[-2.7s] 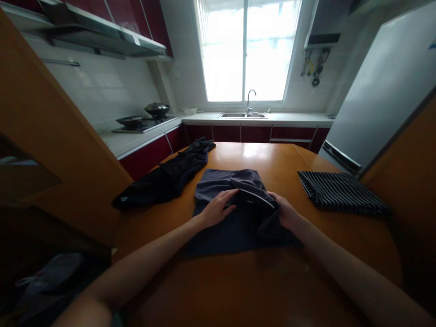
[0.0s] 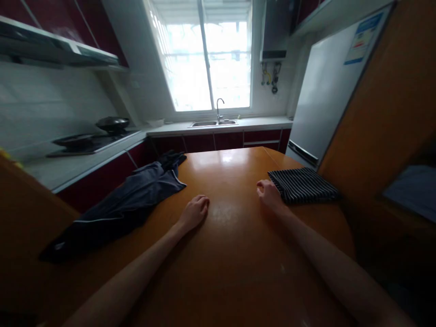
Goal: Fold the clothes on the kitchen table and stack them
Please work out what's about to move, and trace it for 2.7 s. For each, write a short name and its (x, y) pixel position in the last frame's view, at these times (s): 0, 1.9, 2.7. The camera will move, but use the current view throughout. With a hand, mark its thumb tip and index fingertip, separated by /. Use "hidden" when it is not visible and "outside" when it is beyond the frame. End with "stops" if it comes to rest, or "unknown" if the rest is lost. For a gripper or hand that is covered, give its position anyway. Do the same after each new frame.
black shirt with white stripes: (302, 185) (250, 203) (236, 217)
left hand: (207, 205)/(211, 203) (183, 176)/(184, 176) (201, 212)/(209, 211)
right hand: (258, 190)/(256, 188) (257, 171)/(260, 179) (283, 184)/(286, 192)

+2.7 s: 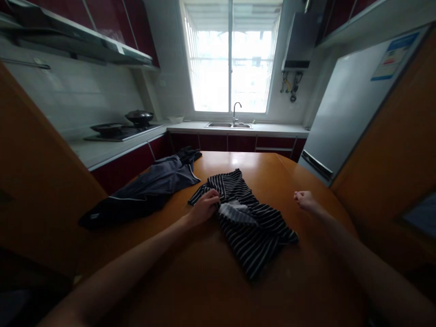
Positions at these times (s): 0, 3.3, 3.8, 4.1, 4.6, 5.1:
black shirt with white stripes: (245, 216) (242, 227) (194, 171) (164, 138) (160, 171) (160, 171)
left hand: (213, 206)/(221, 207) (225, 190)/(225, 190) unknown
right hand: (294, 191)/(297, 200) (269, 197)/(265, 202) (266, 200)/(263, 208) (257, 211)/(256, 218) (239, 216)/(237, 220) (238, 216)/(237, 222)

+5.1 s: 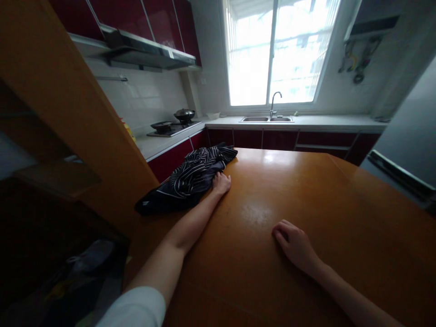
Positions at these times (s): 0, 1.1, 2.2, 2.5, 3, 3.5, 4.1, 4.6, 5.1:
black shirt with white stripes: (196, 168) (196, 168) (196, 168) (196, 168) (199, 166) (260, 192) (264, 192) (267, 201) (267, 197)
left hand: (229, 176)/(221, 174) (271, 216)/(270, 202) (271, 216)/(272, 203) (238, 181)/(239, 174) (203, 172)/(202, 171) (294, 251)/(300, 238) (260, 201)/(257, 194) (252, 192)/(255, 191) (275, 218)/(279, 208)
right hand: (277, 231)/(274, 237) (275, 214)/(275, 202) (271, 214)/(271, 201) (274, 214)/(272, 203) (274, 214)/(271, 202) (301, 195)/(297, 188) (285, 203)/(283, 199) (289, 201)/(285, 200) (285, 208)/(283, 202)

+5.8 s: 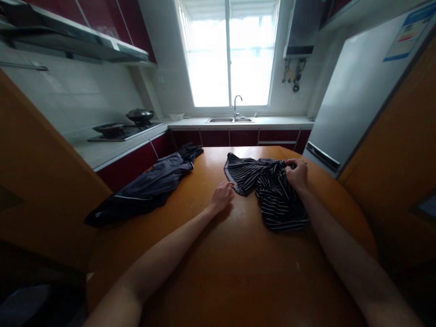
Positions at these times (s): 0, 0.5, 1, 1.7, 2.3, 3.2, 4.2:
black shirt with white stripes: (272, 183) (248, 187) (251, 193) (249, 186) (250, 184) (249, 179) (251, 178)
left hand: (231, 185)/(235, 186) (214, 177)/(215, 171) (237, 200)/(240, 193) (193, 179)/(190, 171) (252, 217)/(261, 209) (247, 222)/(256, 209) (240, 194)/(238, 200)
right hand: (287, 168)/(284, 165) (229, 225)/(218, 222) (270, 184)/(274, 178) (302, 179)/(302, 175) (291, 181)/(291, 172) (300, 178)/(304, 173) (265, 205)/(263, 203)

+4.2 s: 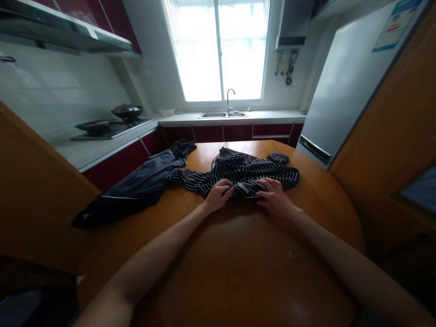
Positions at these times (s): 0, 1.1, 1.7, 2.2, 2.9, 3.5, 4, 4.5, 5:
black shirt with white stripes: (244, 173) (249, 189) (245, 192) (247, 219) (240, 211) (244, 188) (244, 188) (244, 173) (246, 191)
left hand: (233, 189)/(232, 195) (224, 184)/(225, 181) (209, 198)/(211, 190) (206, 182)/(200, 186) (206, 160)/(204, 158) (199, 174)/(203, 166) (226, 254)/(238, 230) (228, 188)/(222, 196) (212, 246)/(227, 217)
right hand: (259, 198)/(257, 197) (280, 185)/(275, 182) (290, 202)/(293, 205) (273, 177)/(276, 181) (260, 157)/(261, 155) (272, 158)/(270, 158) (291, 228)/(281, 224) (285, 189)/(290, 197) (306, 231)/(289, 223)

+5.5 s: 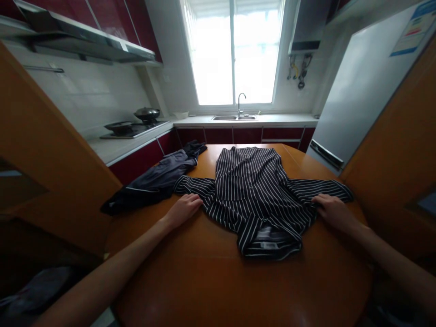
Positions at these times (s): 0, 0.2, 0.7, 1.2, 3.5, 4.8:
black shirt with white stripes: (253, 191) (258, 186) (254, 188) (256, 193) (251, 213) (248, 212)
left hand: (199, 203)/(202, 205) (185, 194)/(188, 194) (233, 244)/(242, 234) (241, 259)/(256, 248) (224, 155)/(220, 157) (221, 157)/(221, 154)
right hand: (320, 206)/(312, 204) (330, 204)/(323, 200) (307, 245)/(288, 234) (312, 254)/(289, 245) (283, 164)/(284, 162) (269, 155)/(271, 154)

